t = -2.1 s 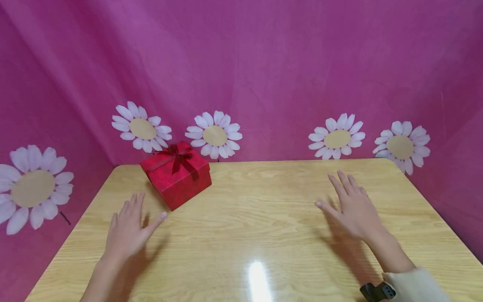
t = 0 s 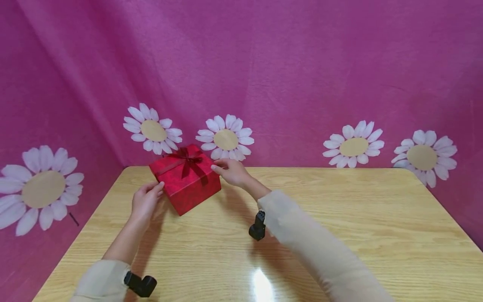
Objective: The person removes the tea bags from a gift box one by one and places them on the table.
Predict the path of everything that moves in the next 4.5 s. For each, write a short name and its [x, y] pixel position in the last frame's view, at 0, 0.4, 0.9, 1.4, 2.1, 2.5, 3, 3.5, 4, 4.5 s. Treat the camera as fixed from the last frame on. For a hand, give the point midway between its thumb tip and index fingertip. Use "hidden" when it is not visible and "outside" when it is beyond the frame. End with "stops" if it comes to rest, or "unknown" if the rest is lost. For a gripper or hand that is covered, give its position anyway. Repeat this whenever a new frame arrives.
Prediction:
red gift box lid with ribbon bow: [183, 169] [187, 171] [195, 175] [204, 180] [217, 189] [221, 191] [225, 192] [233, 196] [240, 201] [247, 212]
red gift box base: [190, 190] [193, 193] [199, 197] [206, 202] [218, 211] [222, 213] [226, 215] [233, 218] [240, 225] [247, 235]
left hand: [168, 181] [172, 184] [177, 188] [185, 188] [194, 194] [199, 196] [200, 196] [207, 199] [215, 203] [221, 208]
right hand: [217, 164] [221, 168] [229, 176] [235, 178] [248, 188] [253, 191] [257, 193] [265, 198] [272, 205] [281, 214]

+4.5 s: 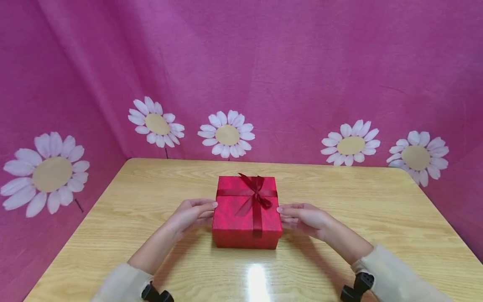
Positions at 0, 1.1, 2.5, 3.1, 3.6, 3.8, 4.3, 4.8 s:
red gift box lid with ribbon bow: [247, 203] [258, 222] [260, 227] [260, 226] [259, 227] [259, 227] [259, 224] [259, 222]
red gift box base: [246, 226] [260, 244] stops
left hand: [221, 200] [230, 218] [231, 213] [231, 213] [230, 212] [230, 213] [230, 211] [230, 209]
right hand: [279, 207] [289, 225] [291, 218] [290, 217] [289, 217] [289, 216] [289, 213] [288, 212]

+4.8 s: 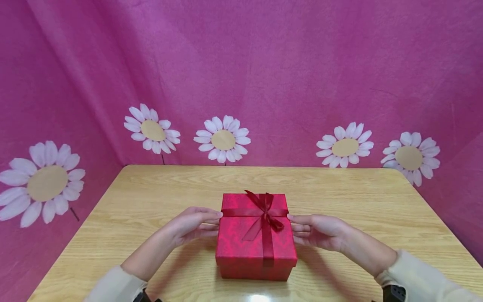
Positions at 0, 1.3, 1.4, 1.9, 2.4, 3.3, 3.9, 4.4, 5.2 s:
red gift box lid with ribbon bow: [256, 226] [239, 208] [236, 205] [219, 199] [198, 193] [167, 194] [157, 199] [153, 211] [157, 230]
left hand: [227, 214] [212, 197] [209, 195] [192, 191] [173, 188] [145, 188] [138, 194] unknown
right hand: [285, 214] [273, 197] [270, 196] [254, 188] [236, 181] [207, 180] [196, 190] [186, 202] [179, 215]

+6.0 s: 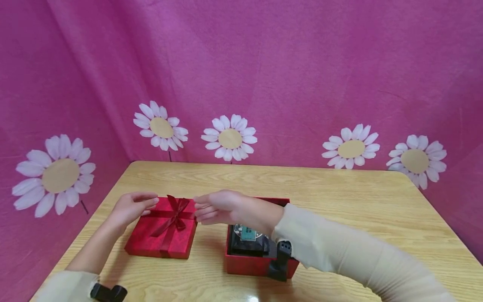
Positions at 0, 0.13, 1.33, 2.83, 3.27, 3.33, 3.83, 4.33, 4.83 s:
black tea bag with green label: [248, 236] [248, 236] [248, 236] [242, 228] [240, 228] [240, 228] [247, 220] [262, 215] [280, 201]
left hand: [165, 197] [172, 196] [226, 210] [234, 216] stops
right hand: [200, 199] [205, 199] [258, 210] [249, 212] [246, 221] [246, 221] [254, 214] [270, 205] [288, 190]

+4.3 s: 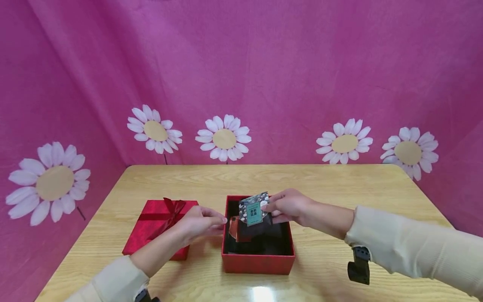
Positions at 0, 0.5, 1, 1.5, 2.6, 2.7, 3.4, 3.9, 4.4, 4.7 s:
black tea bag with green label: [255, 213] [273, 198] [292, 177] [305, 173] [300, 182] stops
right hand: [265, 203] [282, 188] [299, 171] [312, 167] [310, 175] [309, 176] [308, 178] [311, 179] [306, 183] [306, 190]

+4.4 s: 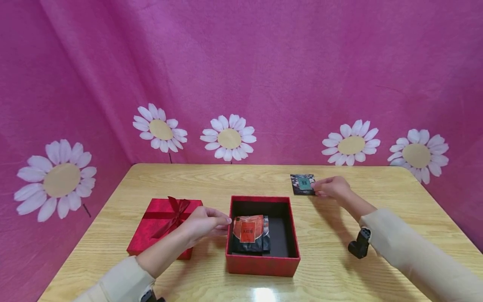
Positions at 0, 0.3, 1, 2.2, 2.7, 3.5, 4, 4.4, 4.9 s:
black tea bag with orange label: [248, 233] [248, 233] [248, 233] [248, 233] [246, 232] [239, 226] [242, 223] [246, 225] [255, 219]
right hand: [312, 185] [312, 191] [306, 198] [262, 209] [254, 212] [245, 215] [250, 214] [258, 215] [266, 208]

